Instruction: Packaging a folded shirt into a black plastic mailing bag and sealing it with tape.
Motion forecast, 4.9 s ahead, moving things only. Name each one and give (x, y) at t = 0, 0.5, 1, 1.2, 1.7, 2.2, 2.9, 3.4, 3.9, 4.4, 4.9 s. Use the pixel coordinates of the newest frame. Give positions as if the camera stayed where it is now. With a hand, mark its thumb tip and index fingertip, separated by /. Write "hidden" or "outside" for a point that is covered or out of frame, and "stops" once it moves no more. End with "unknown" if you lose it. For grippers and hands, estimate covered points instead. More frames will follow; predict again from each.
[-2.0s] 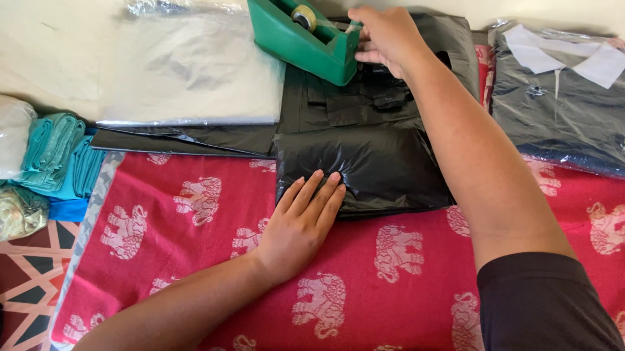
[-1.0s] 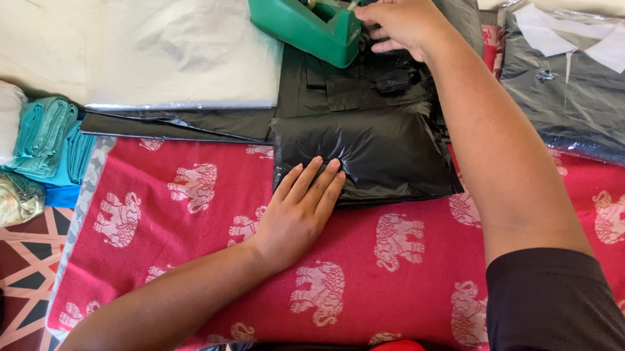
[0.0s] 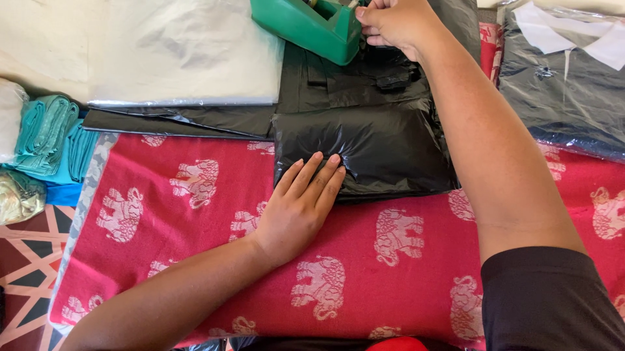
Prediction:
black plastic mailing parcel: (361, 153) (363, 152) (358, 144) (359, 151) (376, 152) (374, 158) (377, 155) (370, 143) (377, 141) stops
piece of clear tape: (353, 5) hidden hidden hidden (463, 129) (463, 144) (478, 124) (490, 46) (486, 40) (485, 96) (404, 160)
left hand: (328, 195)/(344, 171) (329, 191)/(345, 169) (322, 177)/(341, 157) (318, 178)/(340, 162) (326, 176)/(327, 150) (322, 185)/(310, 158) (310, 179)/(306, 154) (314, 138)/(294, 111) (368, 141)/(340, 129) (358, 148)/(366, 146) (369, 161)/(364, 167)
right hand: (356, 13)/(367, 19) (370, 11)/(385, 20) (392, 186)/(411, 119) (403, 190)/(422, 153) (425, 179)/(463, 139) (437, 192)/(467, 150) (443, 179)/(467, 132) (447, 129)/(481, 60) (447, 117)/(475, 53) (447, 147)/(474, 112) (408, 176)/(401, 174)

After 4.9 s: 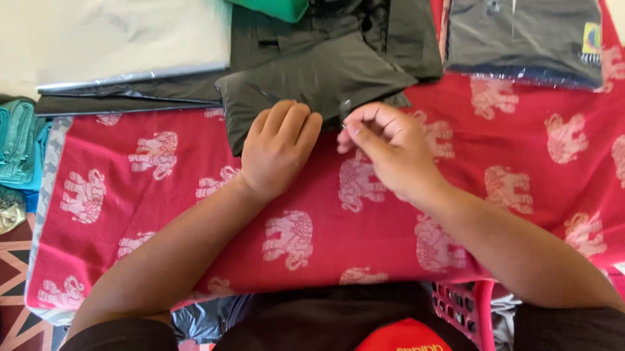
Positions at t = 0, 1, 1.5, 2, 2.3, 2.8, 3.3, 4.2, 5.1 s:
piece of clear tape: (346, 109) (331, 122) (329, 124) stops
left hand: (311, 114)/(311, 122) (314, 117)/(311, 118) (303, 115)/(322, 109) (301, 113)/(321, 114) (302, 109)/(321, 115) (307, 109)/(318, 116) (307, 109)/(315, 118) (320, 123)/(319, 119) (312, 119)/(319, 115)
right hand: (351, 124)/(346, 124) (339, 133)/(348, 100) (334, 131)/(345, 113) (332, 131)/(346, 115) (331, 130)/(345, 116) (332, 130)/(346, 117) (330, 129)/(346, 120) stops

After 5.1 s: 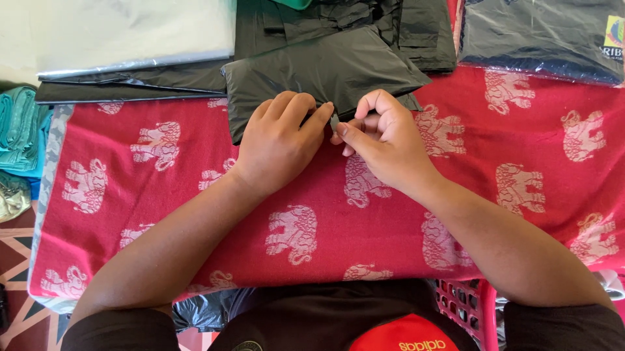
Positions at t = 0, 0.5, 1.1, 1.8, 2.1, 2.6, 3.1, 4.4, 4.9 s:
left hand: (320, 113)/(327, 109) (319, 110)/(325, 109) (320, 106)/(320, 111) (320, 116)/(322, 109) (319, 114)/(320, 110) (324, 112)/(319, 112) (323, 113)/(318, 112) (324, 125)/(314, 122) (328, 128)/(322, 117)
right hand: (339, 128)/(355, 120) (336, 129)/(354, 126) (335, 125)/(352, 127) (333, 120)/(351, 125) (333, 119)/(348, 125) (336, 117)/(347, 121) (337, 118)/(345, 120) (337, 121)/(326, 115) (346, 126)/(344, 109)

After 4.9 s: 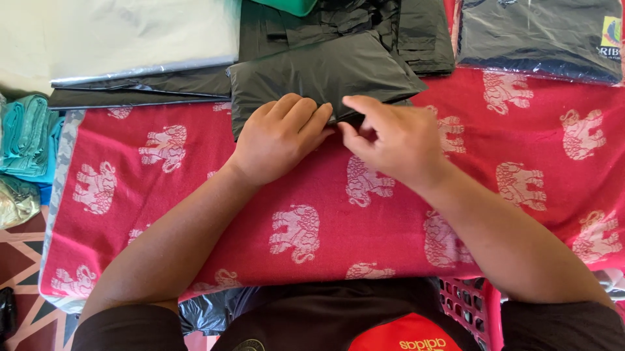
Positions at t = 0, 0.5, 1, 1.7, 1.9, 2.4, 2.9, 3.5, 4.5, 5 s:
black plastic mailing parcel: (323, 82) (321, 81) (327, 83) (346, 129) (348, 129) (338, 133) stops
left hand: (330, 123)/(324, 114) (323, 110)/(320, 115) (251, 115)/(263, 73) (277, 91)/(257, 51) (322, 95)/(316, 68) (332, 126)/(317, 89) (334, 126)/(318, 94) (335, 125)/(319, 95) (329, 121)/(319, 92) (328, 121)/(318, 92)
right hand: (348, 122)/(346, 105) (390, 115)/(375, 71) (395, 100)/(385, 70) (413, 80)/(424, 59) (406, 74)/(405, 71) (341, 141)/(352, 85) (342, 146)/(347, 95) stops

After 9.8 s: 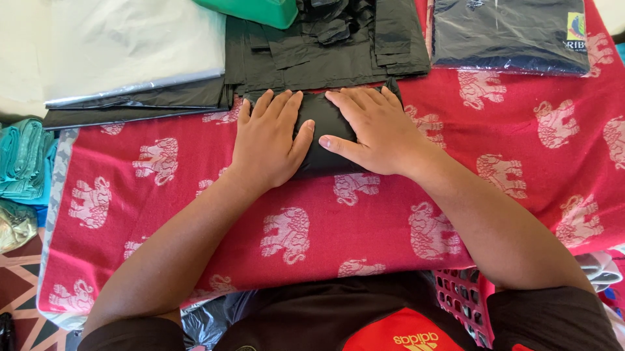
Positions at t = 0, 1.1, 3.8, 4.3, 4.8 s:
black plastic mailing parcel: (320, 135) (322, 135) (90, 349) hidden hidden
left hand: (311, 121)/(300, 95) (277, 100)/(259, 77) outside outside/(2, 293) (133, 83)/(127, 73)
right hand: (322, 142)/(327, 96) (334, 126)/(334, 84) unknown

